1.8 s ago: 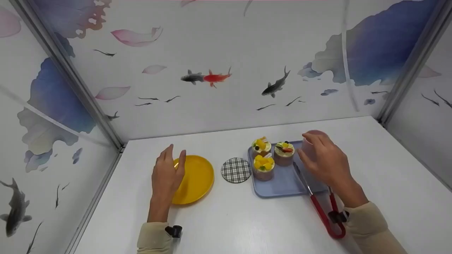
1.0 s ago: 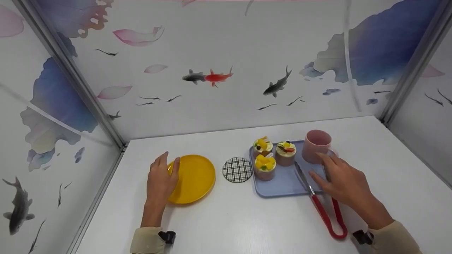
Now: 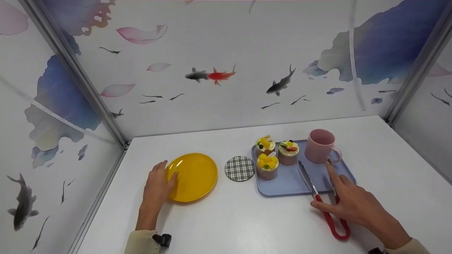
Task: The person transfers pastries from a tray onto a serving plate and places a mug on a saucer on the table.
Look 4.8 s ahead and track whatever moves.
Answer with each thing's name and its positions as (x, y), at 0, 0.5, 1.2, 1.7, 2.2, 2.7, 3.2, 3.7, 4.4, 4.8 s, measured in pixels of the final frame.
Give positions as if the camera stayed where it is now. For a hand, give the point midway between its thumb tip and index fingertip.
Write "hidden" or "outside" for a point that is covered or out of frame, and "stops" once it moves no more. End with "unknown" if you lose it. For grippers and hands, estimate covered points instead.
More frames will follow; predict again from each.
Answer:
red-handled metal tongs: (326, 198) (326, 198) (323, 193) (323, 192) (318, 188) (309, 185) (301, 181) (299, 179) stops
left hand: (176, 167) (175, 173) stops
right hand: (321, 184) (322, 186) (321, 193) (321, 193) (317, 188) (307, 186) (300, 181) (296, 180) stops

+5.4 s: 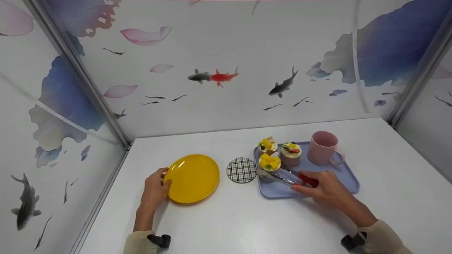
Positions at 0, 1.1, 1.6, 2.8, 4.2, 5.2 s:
red-handled metal tongs: (299, 181) (295, 182) (284, 180) (255, 178) (239, 181) (234, 180)
small cake topped with yellow mango: (270, 166) (265, 166) (255, 165) (228, 163) (212, 167) (208, 167)
right hand: (296, 181) (291, 183) (282, 181) (254, 180) (239, 186) (234, 186)

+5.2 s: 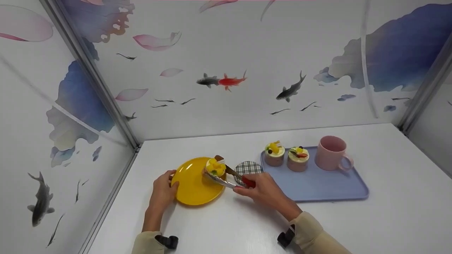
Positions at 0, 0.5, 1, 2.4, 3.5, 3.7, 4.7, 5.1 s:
red-handled metal tongs: (241, 183) (233, 181) (227, 179) (235, 179) (255, 174) (257, 176) (279, 175) (287, 175)
small cake topped with yellow mango: (215, 170) (208, 168) (202, 168) stops
right hand: (240, 189) (234, 187) (227, 184) (236, 185) (254, 176) (257, 177) (279, 177) (287, 176)

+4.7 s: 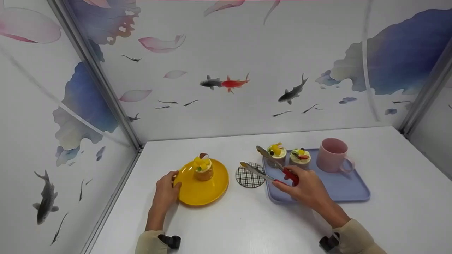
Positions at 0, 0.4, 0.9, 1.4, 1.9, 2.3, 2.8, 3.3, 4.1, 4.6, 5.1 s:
red-handled metal tongs: (281, 176) (289, 177) (299, 176) (307, 174) (313, 171) (317, 170) (319, 171) (321, 172) (322, 174) (322, 178) (322, 178)
right hand: (281, 178) (289, 178) (299, 178) (308, 176) (314, 173) (319, 174) (322, 173) (322, 173) (323, 176) (321, 179) (321, 181)

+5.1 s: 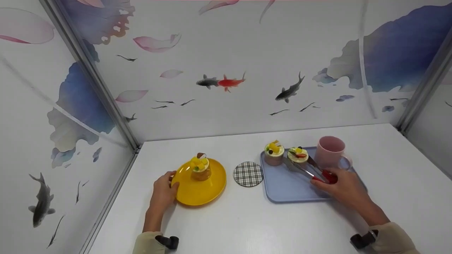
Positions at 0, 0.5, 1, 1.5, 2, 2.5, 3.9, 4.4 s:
red-handled metal tongs: (320, 176) (320, 176) (320, 175) (321, 172) (321, 171) (315, 170) (281, 178) (269, 180)
small cake topped with red and mixed fruit: (297, 158) (298, 157) (298, 155) (299, 151) (300, 148) (294, 146) (257, 157) (244, 161)
right hand: (319, 179) (318, 180) (319, 178) (319, 174) (319, 172) (314, 171) (279, 180) (267, 181)

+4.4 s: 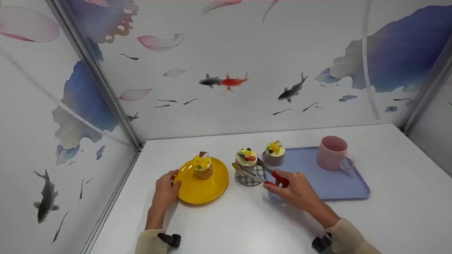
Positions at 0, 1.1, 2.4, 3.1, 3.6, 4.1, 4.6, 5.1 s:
red-handled metal tongs: (271, 179) (258, 182) (247, 186) (243, 189) (242, 192) (243, 194) (243, 196) (247, 192)
small cake topped with red and mixed fruit: (246, 160) (233, 164) (222, 170) (216, 175) (209, 178) (202, 181) (197, 182) (197, 182)
right hand: (269, 180) (257, 185) (246, 189) (242, 195) (243, 198) (244, 202) (244, 203) (248, 197)

